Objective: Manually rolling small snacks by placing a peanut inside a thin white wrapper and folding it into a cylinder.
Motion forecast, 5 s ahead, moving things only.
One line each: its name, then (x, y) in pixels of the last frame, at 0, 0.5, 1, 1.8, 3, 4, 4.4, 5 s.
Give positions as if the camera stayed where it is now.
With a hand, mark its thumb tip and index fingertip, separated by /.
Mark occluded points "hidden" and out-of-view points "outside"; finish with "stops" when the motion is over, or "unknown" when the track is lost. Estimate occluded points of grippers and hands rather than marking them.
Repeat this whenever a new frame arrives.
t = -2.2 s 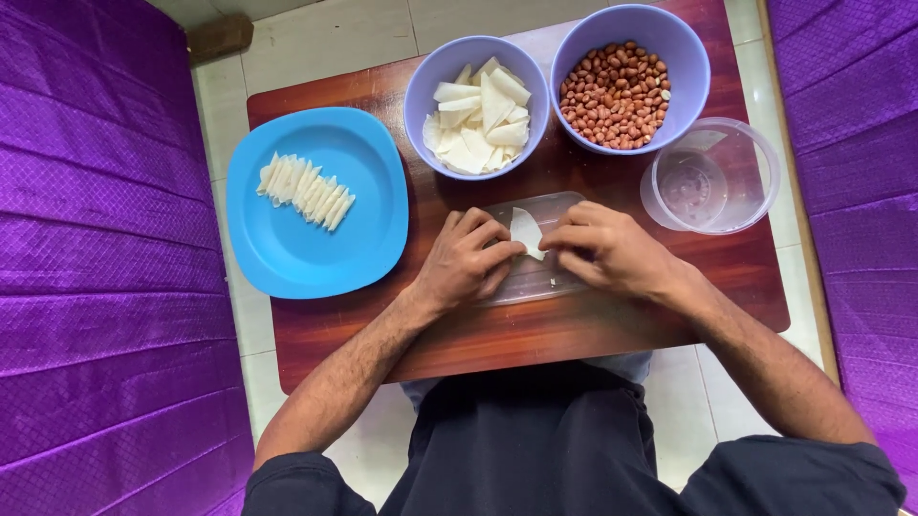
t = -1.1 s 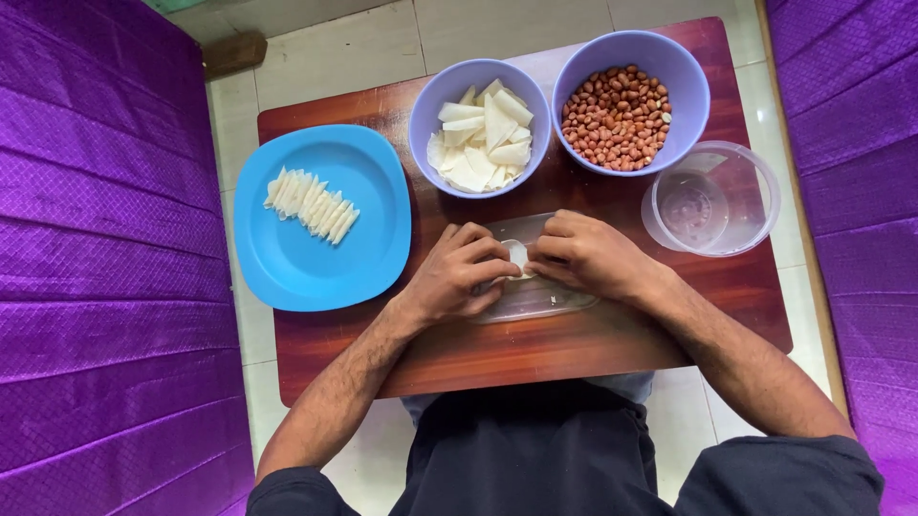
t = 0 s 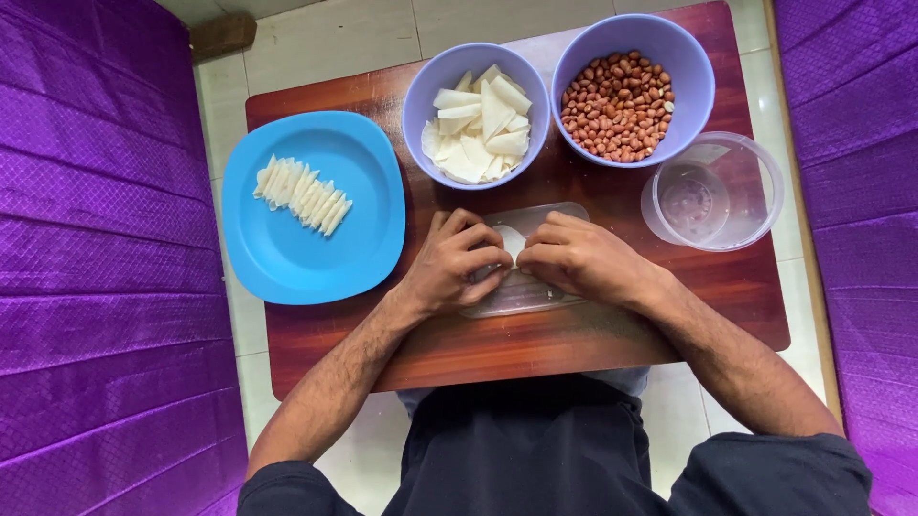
right hand: (526, 266)/(530, 269) (526, 265)/(528, 261) (524, 257)/(530, 257) (524, 268)/(526, 259) (523, 263)/(523, 257) (530, 278)/(528, 279) (535, 265)/(532, 262) (536, 238)/(522, 231)

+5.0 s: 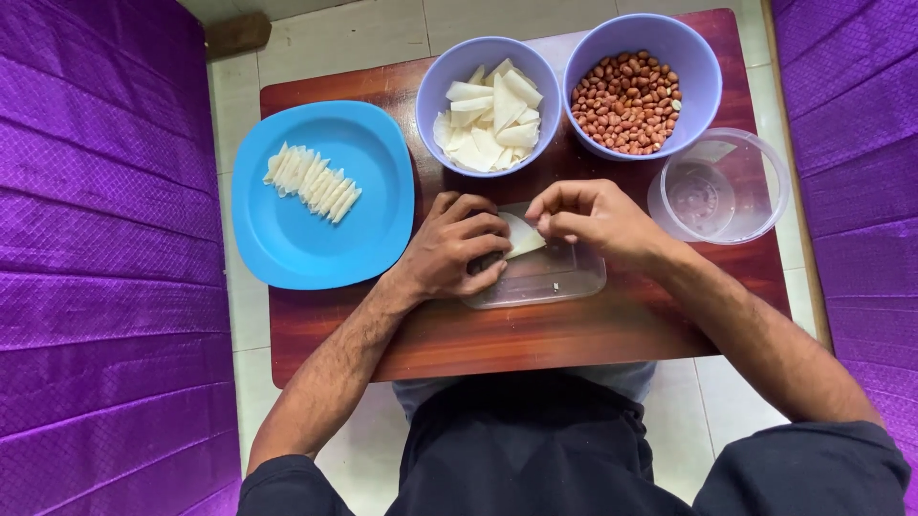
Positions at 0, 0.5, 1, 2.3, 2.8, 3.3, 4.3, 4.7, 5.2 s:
right hand: (543, 228)/(530, 222) (527, 250)/(531, 246) (526, 249)/(525, 241) (539, 241)/(537, 235) (542, 253)/(548, 247) (554, 258)/(557, 254) (539, 242)/(540, 235) (538, 227)/(527, 219) (526, 250)/(520, 249)

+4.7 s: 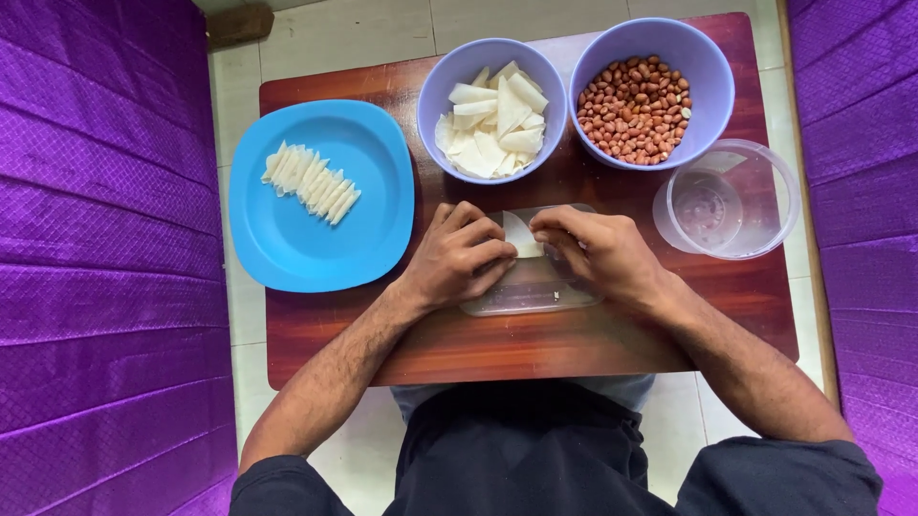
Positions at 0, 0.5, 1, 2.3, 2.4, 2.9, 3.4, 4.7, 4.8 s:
right hand: (539, 233)/(528, 225) (527, 255)/(521, 254) (526, 256)/(526, 250) (526, 250)/(531, 253) (525, 251)/(530, 253) (526, 269)/(530, 269) (523, 270)/(525, 266) (527, 263)/(534, 265) (528, 262)/(536, 266)

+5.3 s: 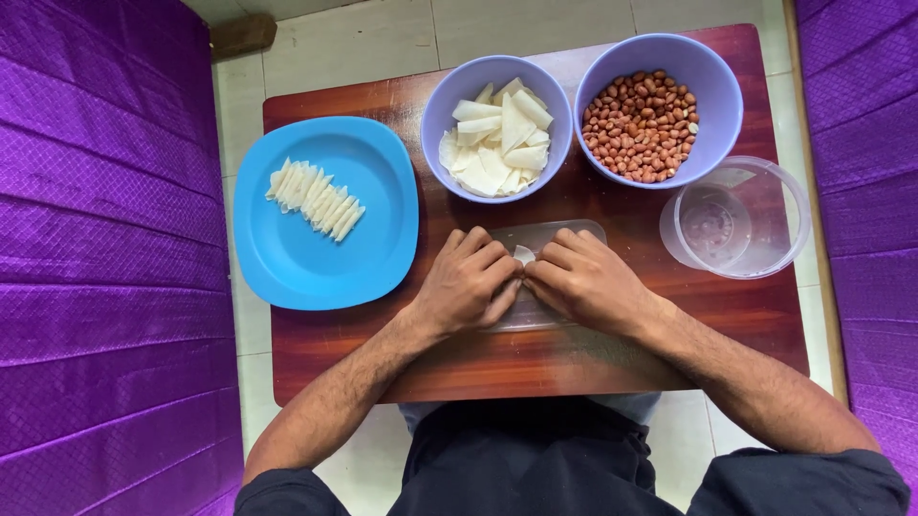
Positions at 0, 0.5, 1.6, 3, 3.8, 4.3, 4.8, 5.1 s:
left hand: (520, 278)/(510, 275) (517, 279)/(509, 278) (518, 276)/(512, 273) (513, 262)/(514, 257) (509, 260)/(494, 229) (507, 262)/(497, 232) stops
right hand: (530, 276)/(538, 276) (529, 279)/(538, 278) (529, 273)/(533, 272) (518, 267)/(532, 265) (515, 265)/(505, 254) stops

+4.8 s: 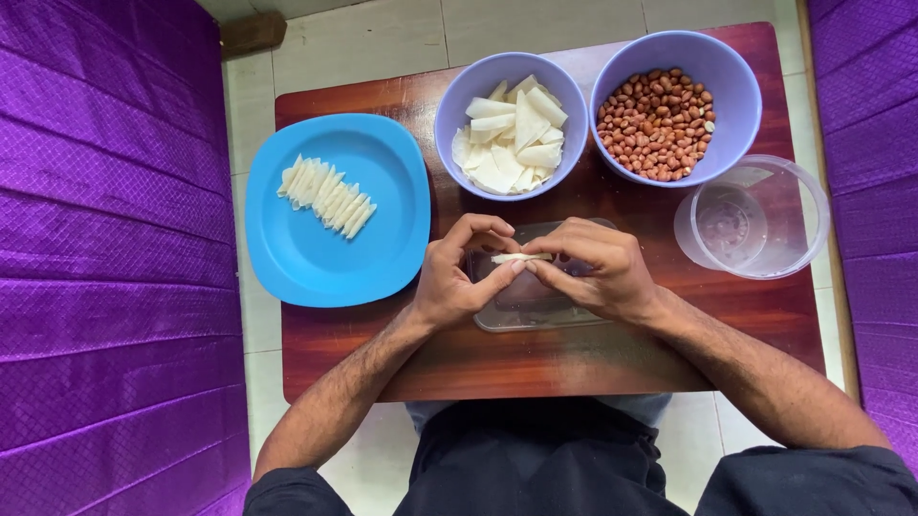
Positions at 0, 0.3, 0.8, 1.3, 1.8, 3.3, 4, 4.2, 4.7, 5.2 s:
thin white wrapper: (521, 258) (517, 258) (519, 261) (522, 263) (522, 262) (526, 263) (524, 261) (524, 260) (514, 256) (461, 250)
left hand: (524, 264)/(514, 234) (520, 264)/(512, 232) (525, 273)/(512, 233) (522, 269)/(520, 260) (519, 268)/(517, 257) (525, 267)/(522, 258) (529, 271)/(523, 254) (523, 266)/(518, 248) (520, 264)/(511, 243) (461, 257)/(460, 247)
right hand: (526, 260)/(522, 254) (526, 261)/(519, 254) (526, 261)/(521, 256) (528, 264)/(524, 261) (528, 264)/(526, 264) (533, 263)/(530, 260) (532, 261)/(532, 263) (528, 264)/(525, 259) (527, 262)/(524, 260) (474, 251)/(468, 254)

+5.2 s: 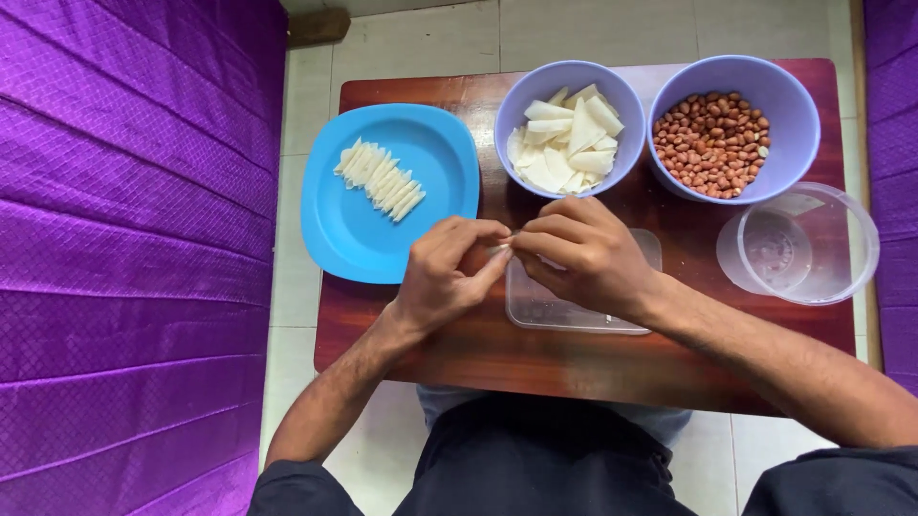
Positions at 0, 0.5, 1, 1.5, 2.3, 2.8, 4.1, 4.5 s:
thin white wrapper: (506, 242) (416, 220) (412, 213) (419, 212) (397, 196) hidden hidden hidden
thin white wrapper: hidden hidden hidden hidden hidden (533, 130) (555, 102) (552, 101)
left hand: (509, 247)/(510, 236) (384, 227)/(380, 225) (406, 216)/(401, 217) (416, 213)/(408, 212) (523, 123)/(528, 133) (502, 142)/(482, 127) (539, 108)/(548, 72) (542, 102)/(545, 76)
right hand: (522, 242)/(516, 245) (422, 209)/(425, 213) (427, 207)/(426, 203) (434, 208)/(436, 206) (599, 133)/(594, 143) (583, 122)/(576, 115) (572, 103)/(561, 100) (547, 142)/(542, 97)

